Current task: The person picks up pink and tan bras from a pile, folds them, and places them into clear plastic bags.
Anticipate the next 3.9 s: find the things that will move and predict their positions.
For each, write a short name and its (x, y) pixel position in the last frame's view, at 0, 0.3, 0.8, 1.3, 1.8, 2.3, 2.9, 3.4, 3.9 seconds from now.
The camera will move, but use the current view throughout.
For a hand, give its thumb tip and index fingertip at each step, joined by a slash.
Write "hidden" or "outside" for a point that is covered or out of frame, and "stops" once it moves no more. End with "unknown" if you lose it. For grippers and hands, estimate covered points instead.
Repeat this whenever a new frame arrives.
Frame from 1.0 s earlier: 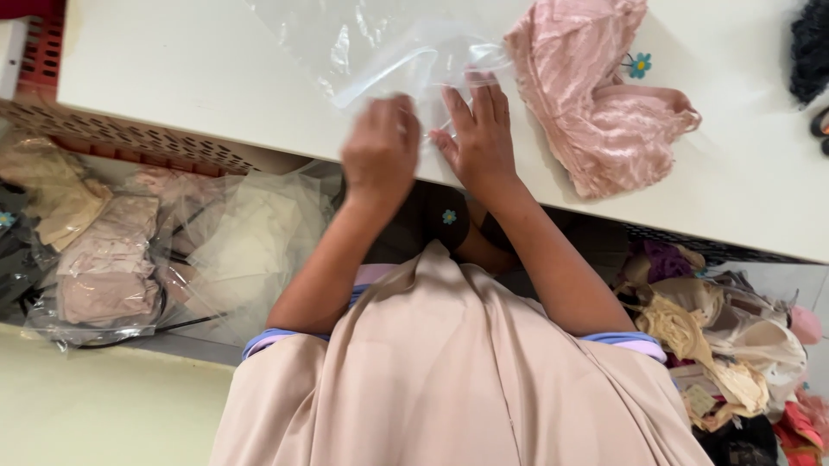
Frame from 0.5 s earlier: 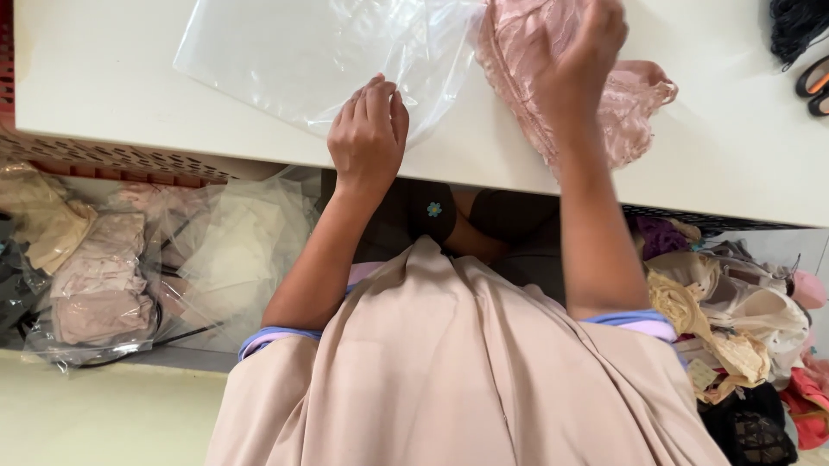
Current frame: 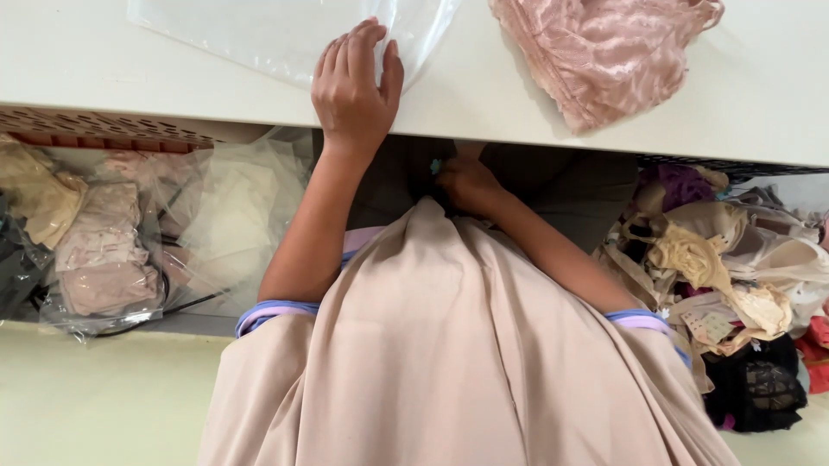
clear plastic bag: (298, 23) (298, 23) (298, 23) outside outside outside outside outside outside
pink lace bra: (602, 49) (602, 49) (602, 49) (580, 20) (521, 36) (511, 56) (508, 55) (493, 38) (495, 35)
left hand: (386, 42)/(378, 29) (387, 48)/(379, 36) (393, 53)/(382, 32) (398, 38)/(386, 4) (395, 18)/outside (379, 4)/outside (450, 72)/outside (450, 89)/(447, 15) (458, 90)/(463, 21)
right hand: (445, 189)/(440, 178) (452, 187)/(451, 162) outside outside outside (429, 21)/outside (460, 48)/outside outside (490, 37)/outside

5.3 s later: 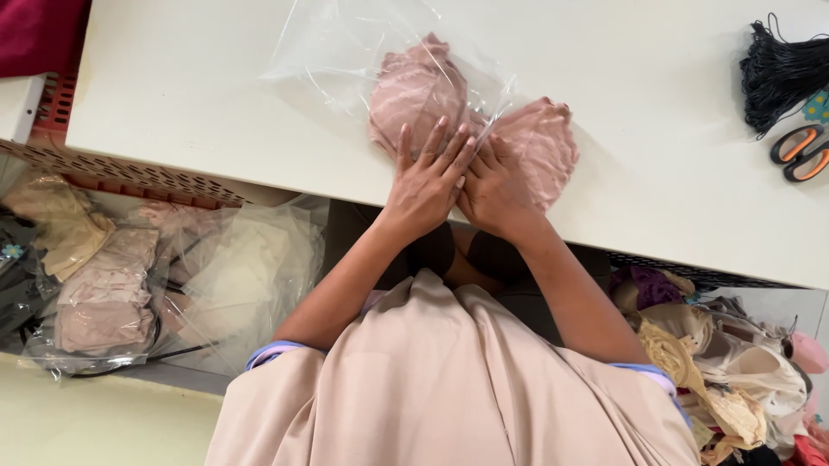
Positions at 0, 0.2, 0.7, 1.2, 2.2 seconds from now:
clear plastic bag: (382, 65) (369, 66) (364, 74) (359, 80) (384, 102)
pink lace bra: (469, 129) (461, 118) (445, 122) (429, 108) (446, 121)
left hand: (464, 175)/(474, 138) (459, 174)/(455, 127) (415, 140)/(405, 125) (415, 142)/(435, 140) (427, 160)/(436, 154)
right hand: (454, 184)/(451, 155) (448, 176)/(444, 133) (433, 180)/(444, 119) (418, 157)/(418, 131) (511, 174)/(550, 151)

